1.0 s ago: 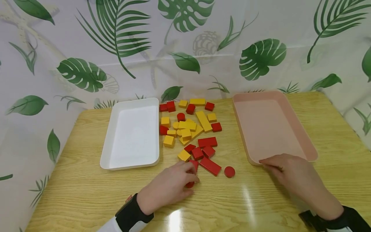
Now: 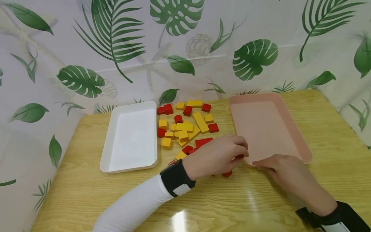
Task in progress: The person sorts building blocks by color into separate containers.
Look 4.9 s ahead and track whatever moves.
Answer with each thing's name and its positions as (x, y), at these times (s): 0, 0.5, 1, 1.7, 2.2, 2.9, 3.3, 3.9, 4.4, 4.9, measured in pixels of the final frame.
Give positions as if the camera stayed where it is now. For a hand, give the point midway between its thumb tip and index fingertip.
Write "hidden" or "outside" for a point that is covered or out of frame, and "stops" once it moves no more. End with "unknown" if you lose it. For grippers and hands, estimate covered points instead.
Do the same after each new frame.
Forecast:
pink tray: (268, 128) (268, 128) (268, 128) (268, 128) (268, 128) (263, 132) (260, 134) stops
red cylinder block: (227, 173) (227, 173) (227, 173) (227, 173) (228, 170) (230, 166) (246, 149) (247, 151) (243, 150) (243, 150)
left hand: (245, 156) (262, 152) (260, 157) (249, 160) (235, 173) (235, 166) (249, 154) (250, 150) (246, 152) (226, 165)
right hand: (257, 163) (257, 163) (258, 164) (258, 164) (258, 164) (255, 170) (251, 173) stops

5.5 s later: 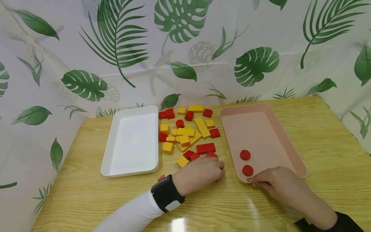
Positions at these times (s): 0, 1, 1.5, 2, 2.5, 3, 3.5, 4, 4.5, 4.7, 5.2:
red cube block: (211, 155) (211, 155) (211, 155) (211, 155) (211, 155) (213, 159) (228, 147) hidden hidden hidden (234, 148)
left hand: (222, 173) (254, 139) (254, 140) (254, 139) (224, 153) (220, 156) (234, 146) (245, 146) (244, 147) (244, 146) (216, 154)

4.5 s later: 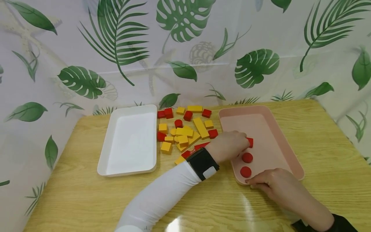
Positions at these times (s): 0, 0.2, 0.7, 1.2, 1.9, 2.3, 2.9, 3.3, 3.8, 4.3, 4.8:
red cube block: hidden hidden hidden (199, 163) (212, 158) (241, 160) (239, 162) stops
long red block: (201, 146) (201, 146) (201, 146) (201, 146) (201, 146) (201, 146) (201, 146) (201, 146) (201, 146) (209, 150) (213, 147)
left hand: (242, 148) (243, 147) (215, 155) (207, 159) (219, 157) (243, 159) (244, 160) (243, 159) (218, 145) (213, 147) (218, 144)

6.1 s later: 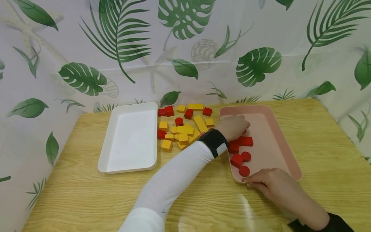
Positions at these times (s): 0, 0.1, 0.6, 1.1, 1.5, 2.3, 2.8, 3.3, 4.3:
small red square block: (215, 132) (215, 132) (215, 132) (218, 132) (217, 132) (242, 135) (240, 137) (237, 140) (237, 140)
left hand: (245, 131) (244, 130) (223, 131) (223, 131) (223, 130) (244, 136) (249, 139) (221, 110) (217, 114)

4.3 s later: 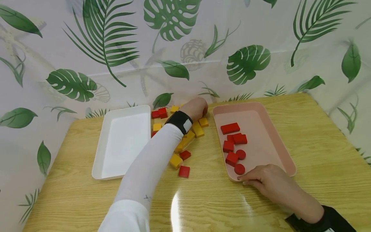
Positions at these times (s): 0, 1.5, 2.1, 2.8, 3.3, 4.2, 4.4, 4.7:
small red block: (182, 114) (182, 114) (183, 114) (184, 114) (203, 115) (233, 130) (230, 131) (228, 130)
left hand: (211, 113) (228, 116) (197, 114) (191, 116) (209, 117) (236, 130) (232, 127) (215, 123)

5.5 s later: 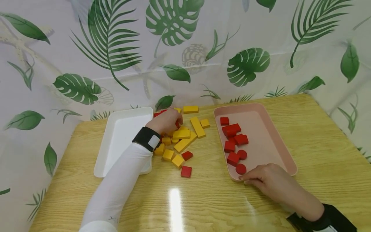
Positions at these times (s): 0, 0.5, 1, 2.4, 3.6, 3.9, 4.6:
red cylinder block: (177, 124) (180, 122) (219, 137) (250, 164) stops
left hand: (186, 126) (189, 124) (225, 136) (231, 155) (201, 155) (215, 153) (241, 160)

